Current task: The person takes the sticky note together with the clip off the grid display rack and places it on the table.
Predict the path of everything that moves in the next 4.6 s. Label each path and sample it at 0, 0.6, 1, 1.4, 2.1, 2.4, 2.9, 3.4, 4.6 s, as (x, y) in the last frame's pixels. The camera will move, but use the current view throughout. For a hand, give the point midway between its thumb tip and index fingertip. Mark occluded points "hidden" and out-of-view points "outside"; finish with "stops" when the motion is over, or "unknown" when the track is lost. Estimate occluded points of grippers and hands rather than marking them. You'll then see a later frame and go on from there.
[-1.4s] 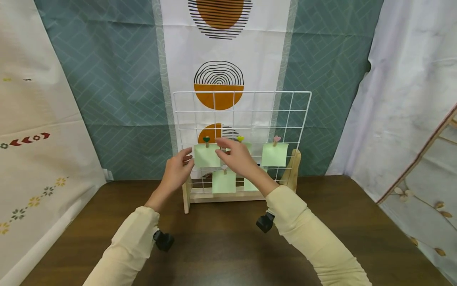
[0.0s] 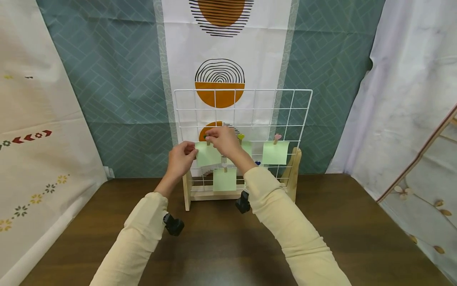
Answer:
light green sticky note: (208, 154) (208, 155) (208, 155) (206, 156) (204, 175) (202, 188) (196, 206) (180, 220) (167, 227)
green heart clip: (208, 139) (208, 139) (209, 138) (209, 136) (218, 150) (227, 163) (243, 182) (263, 191) (303, 209)
left hand: (194, 149) (194, 146) (195, 145) (193, 146) (191, 165) (189, 177) (182, 195) (169, 209) (155, 217)
right hand: (203, 136) (204, 136) (206, 133) (205, 134) (214, 149) (224, 161) (238, 179) (261, 188) (301, 207)

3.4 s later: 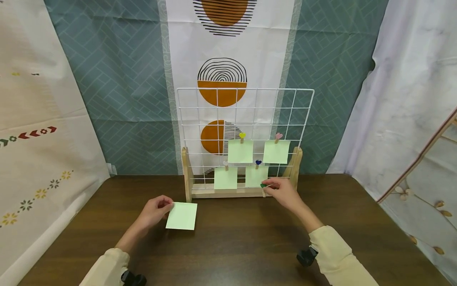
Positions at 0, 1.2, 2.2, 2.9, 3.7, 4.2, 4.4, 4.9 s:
light green sticky note: (182, 216) (168, 223) (173, 225) (172, 230) stops
green heart clip: (264, 189) (303, 208) (311, 211) (312, 212) (312, 212) (312, 212) hidden hidden
left hand: (170, 206) (157, 214) (157, 216) (154, 203) (184, 181) (206, 175) (216, 173) (225, 160)
right hand: (261, 187) (301, 206) (309, 208) (308, 192) (284, 167) (265, 156) (257, 151) (244, 136)

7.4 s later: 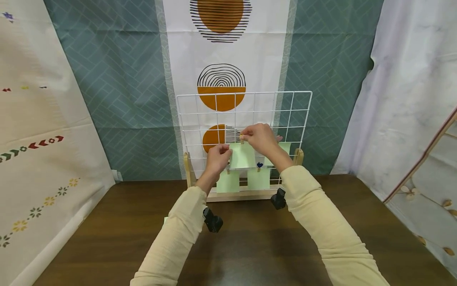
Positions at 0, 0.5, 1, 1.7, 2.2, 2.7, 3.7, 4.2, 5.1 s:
light green sticky note: (242, 156) (241, 158) (239, 166) (221, 191) (212, 209) (205, 220) (200, 223) (199, 223) (202, 225)
yellow heart clip: (242, 139) (241, 139) (246, 143) (266, 159) (281, 174) (304, 188) (323, 211) stops
left hand: (230, 150) (229, 152) (226, 160) (209, 181) (199, 203) (193, 215) (188, 216) (188, 217) (185, 214)
right hand: (239, 137) (239, 134) (244, 140) (264, 157) (279, 171) (301, 184) (320, 209) (320, 210) (322, 207)

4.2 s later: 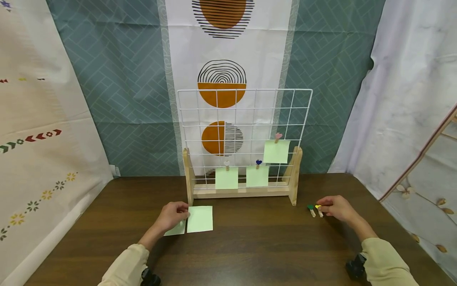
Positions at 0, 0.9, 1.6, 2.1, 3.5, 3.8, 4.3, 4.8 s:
light green sticky note: (276, 152) (276, 152) (276, 152) (276, 152) (285, 152) stops
left hand: (187, 213) (184, 210) (208, 192) (241, 175) (264, 148) stops
right hand: (317, 208) (319, 204) (313, 173) (297, 149) (275, 133) stops

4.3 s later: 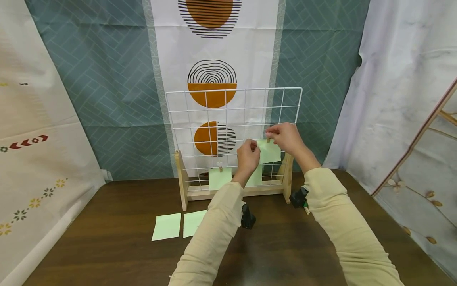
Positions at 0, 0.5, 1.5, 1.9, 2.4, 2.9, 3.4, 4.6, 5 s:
light green sticky note: (269, 152) (269, 152) (251, 170) (240, 184) (232, 201) (226, 211) (222, 217) stops
pink heart clip: (268, 137) (268, 136) (271, 142) (279, 153) (295, 168) (312, 180) (317, 193) (319, 206) (320, 207)
left hand: (255, 146) (255, 146) (236, 167) (226, 181) (217, 199) (212, 209) (208, 213) stops
right hand: (265, 133) (265, 132) (267, 140) (276, 149) (291, 164) (309, 177) (315, 190) (317, 204) (318, 204)

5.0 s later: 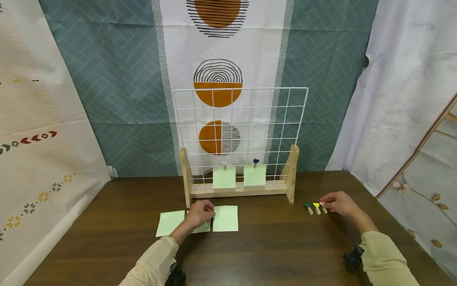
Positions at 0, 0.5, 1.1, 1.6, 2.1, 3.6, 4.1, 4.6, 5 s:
left hand: (212, 213) (210, 211) (207, 212) (206, 196) (210, 180) (212, 171) stops
right hand: (321, 204) (323, 201) (314, 189) (299, 179) (267, 181) (219, 161) stops

